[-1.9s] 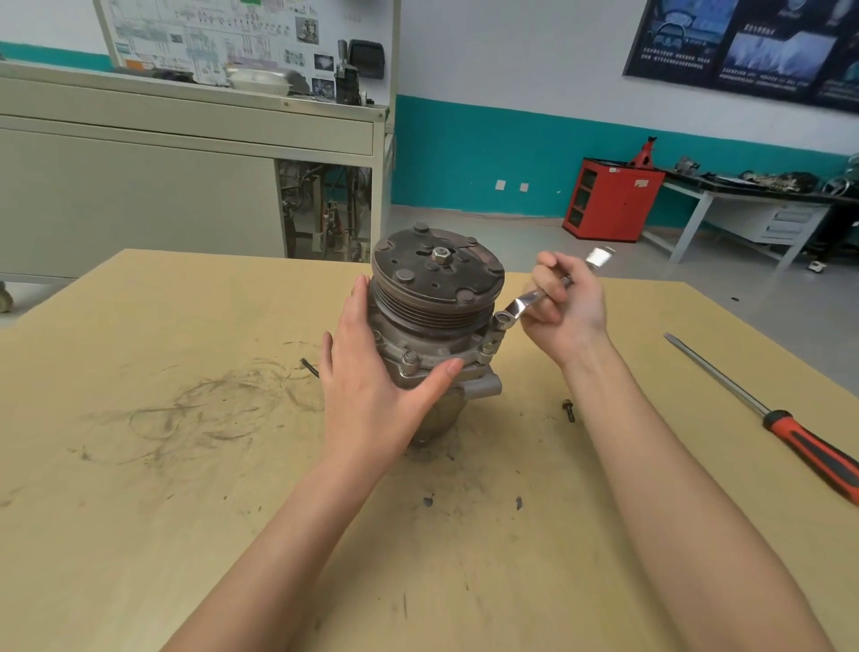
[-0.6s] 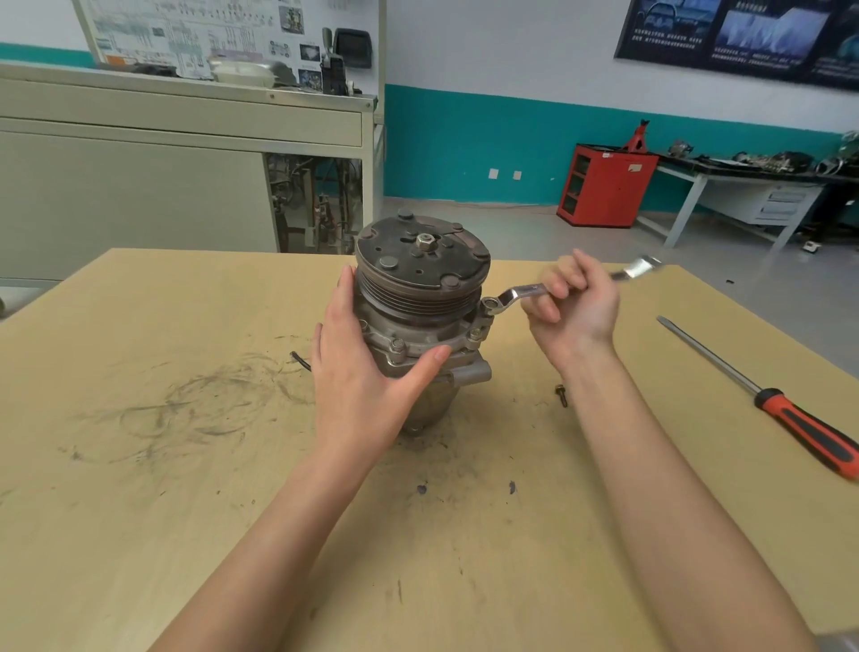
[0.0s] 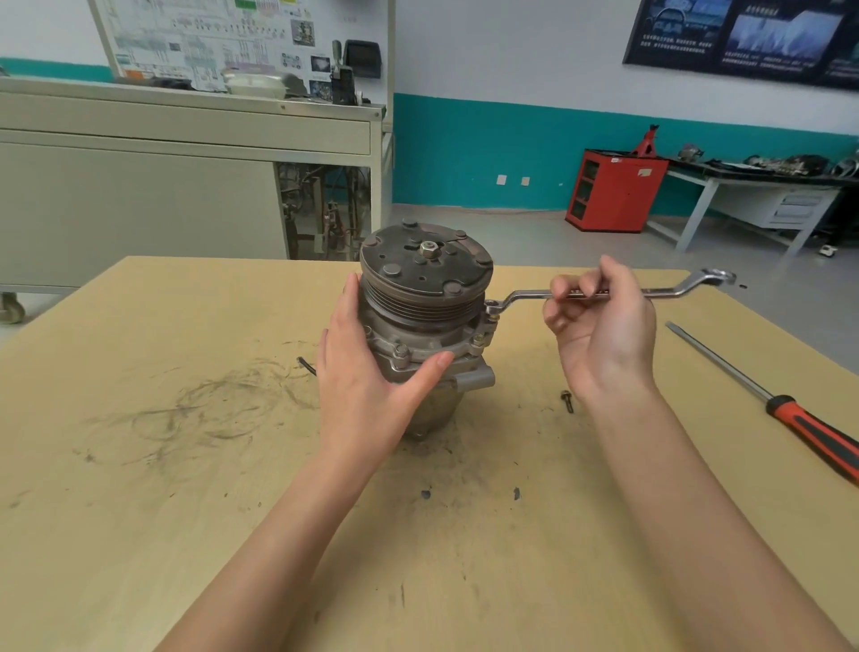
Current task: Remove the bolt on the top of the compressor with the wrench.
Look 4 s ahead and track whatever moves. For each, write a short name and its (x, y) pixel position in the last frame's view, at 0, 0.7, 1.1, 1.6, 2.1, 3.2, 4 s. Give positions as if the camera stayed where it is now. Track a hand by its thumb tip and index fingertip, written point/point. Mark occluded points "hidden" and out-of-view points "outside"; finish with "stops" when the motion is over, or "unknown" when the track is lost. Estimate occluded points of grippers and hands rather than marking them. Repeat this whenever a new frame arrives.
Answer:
silver offset ring wrench: (607, 293) (519, 260) (592, 272) (601, 321) (547, 244) (588, 366) (554, 232)
right hand: (597, 264)/(589, 293) (501, 229)/(527, 254) (598, 221)/(563, 271) (589, 282)/(578, 324) (535, 203)/(547, 241) (578, 322)/(551, 365) (547, 192)/(542, 235)

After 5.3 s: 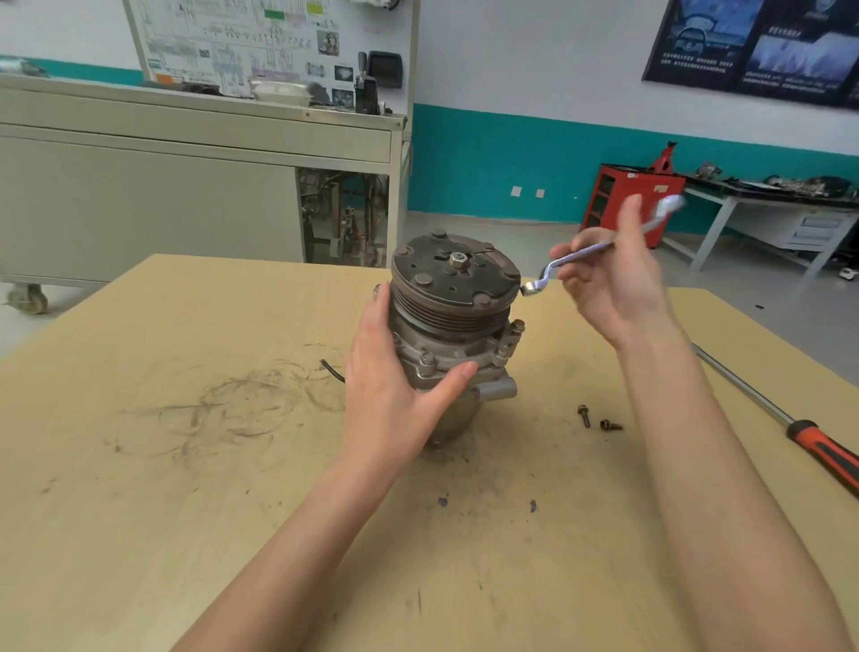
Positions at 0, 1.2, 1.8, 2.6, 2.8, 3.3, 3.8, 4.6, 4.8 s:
silver offset ring wrench: (601, 245) (523, 275) (638, 338) (589, 389) (609, 385) (626, 323) (529, 267) (557, 315) (552, 312)
right hand: (618, 199)/(574, 246) (501, 253)/(492, 277) (618, 289)/(576, 293) (555, 352)/(540, 348) (565, 355)/(549, 348) (592, 321)/(582, 316) (516, 262)/(509, 247) (507, 322)/(518, 323) (513, 319)/(518, 318)

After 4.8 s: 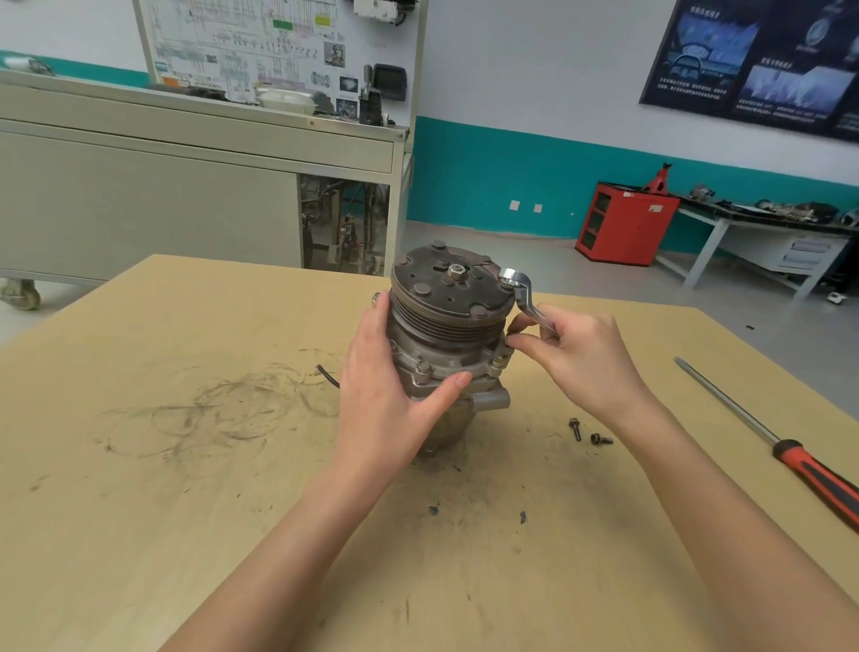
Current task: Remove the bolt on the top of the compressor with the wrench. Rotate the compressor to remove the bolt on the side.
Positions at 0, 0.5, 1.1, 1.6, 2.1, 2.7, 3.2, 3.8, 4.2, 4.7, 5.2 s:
silver offset ring wrench: (546, 327) (626, 322) (594, 434) (568, 413) (601, 331) (565, 259) (557, 329) (611, 401) (625, 371) (686, 336) (628, 404)
short dark hex bolt: (511, 337) (514, 339) (514, 339) (514, 336) (513, 335) (514, 339) (516, 332) (590, 432) (582, 427) stops
short dark hex bolt: (493, 372) (493, 372) (493, 372) (493, 372) (493, 372) (493, 372) (493, 372) (493, 372) (493, 372) (493, 372) (515, 355)
left hand: (469, 365)/(385, 285) (469, 367)/(385, 287) (468, 367)/(386, 286) (469, 366)/(387, 287) (467, 366)/(385, 285) (468, 367)/(386, 287) (470, 367)/(387, 282) (468, 369)/(387, 287) (470, 368)/(384, 290) (463, 367)/(367, 269) (493, 373)/(388, 275)
right hand: (508, 332)/(513, 331) (631, 265)/(578, 308) (552, 399)/(563, 377) (532, 392)/(537, 366) (596, 327)/(597, 303) (562, 228)/(542, 227) (508, 327)/(515, 329) (588, 422)/(595, 425) (609, 370)/(606, 388) (711, 290)/(628, 325) (584, 383)/(567, 367)

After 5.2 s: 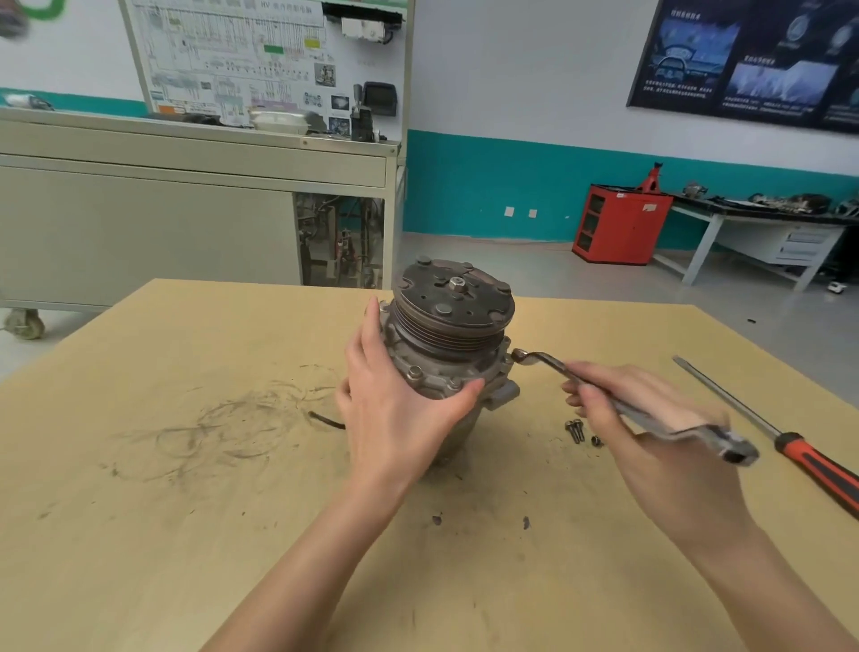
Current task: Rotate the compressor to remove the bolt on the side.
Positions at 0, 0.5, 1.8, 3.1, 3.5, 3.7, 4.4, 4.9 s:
silver offset ring wrench: (617, 403) (544, 414) (568, 346) (566, 328) (601, 296) (602, 367) (615, 379) (531, 305)
right hand: (574, 385)/(557, 370) (512, 402)/(523, 375) (562, 340)/(556, 335) (563, 320)/(565, 316) (600, 280)/(568, 289) (563, 341)/(550, 331) (595, 368)/(594, 359) (524, 289)/(513, 283)

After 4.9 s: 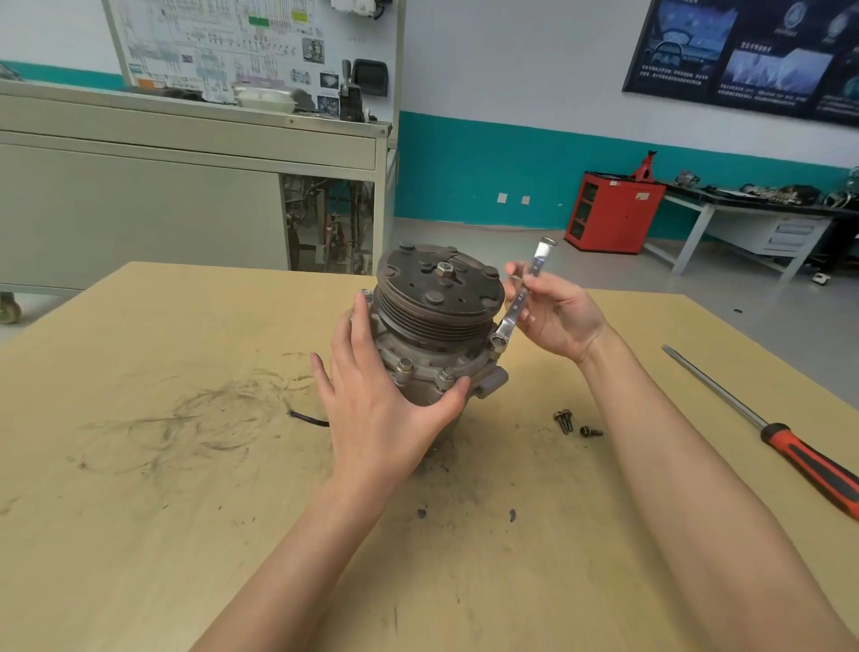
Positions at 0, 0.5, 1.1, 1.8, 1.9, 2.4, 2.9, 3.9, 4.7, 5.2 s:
silver offset ring wrench: (522, 293) (505, 276) (555, 389) (594, 335) (565, 312) (522, 267) (544, 392) (494, 293) (538, 399) (601, 390)
right hand: (515, 277)/(504, 270) (491, 254)/(482, 260) (522, 355)/(521, 337) (581, 327)/(573, 335) (562, 303)/(553, 323) (514, 243)/(507, 253) (510, 365)/(510, 352) (477, 280)/(446, 280) (508, 367)/(514, 365) (568, 358)/(555, 361)

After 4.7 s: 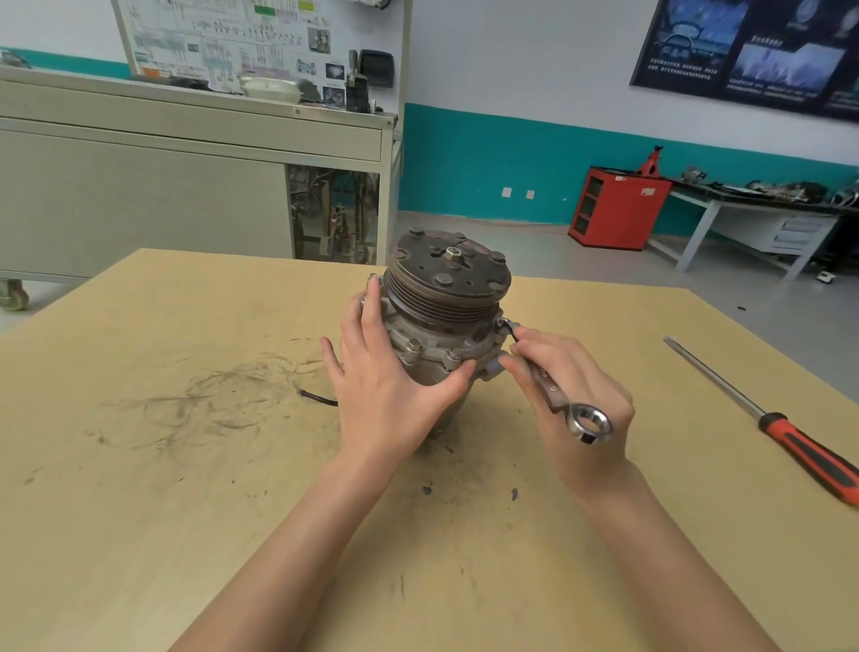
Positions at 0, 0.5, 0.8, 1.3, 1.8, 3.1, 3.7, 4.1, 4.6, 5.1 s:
silver offset ring wrench: (541, 378) (603, 370) (554, 285) (589, 252) (534, 400) (605, 274) (602, 374) (538, 276) (613, 309) (533, 399)
right hand: (514, 347)/(519, 346) (571, 340)/(558, 342) (548, 277)/(547, 275) (591, 229)/(565, 252) (508, 370)/(517, 357) (605, 248)/(562, 271) (588, 354)/(569, 350) (534, 261)/(529, 261) (598, 276)/(571, 294) (515, 363)/(509, 361)

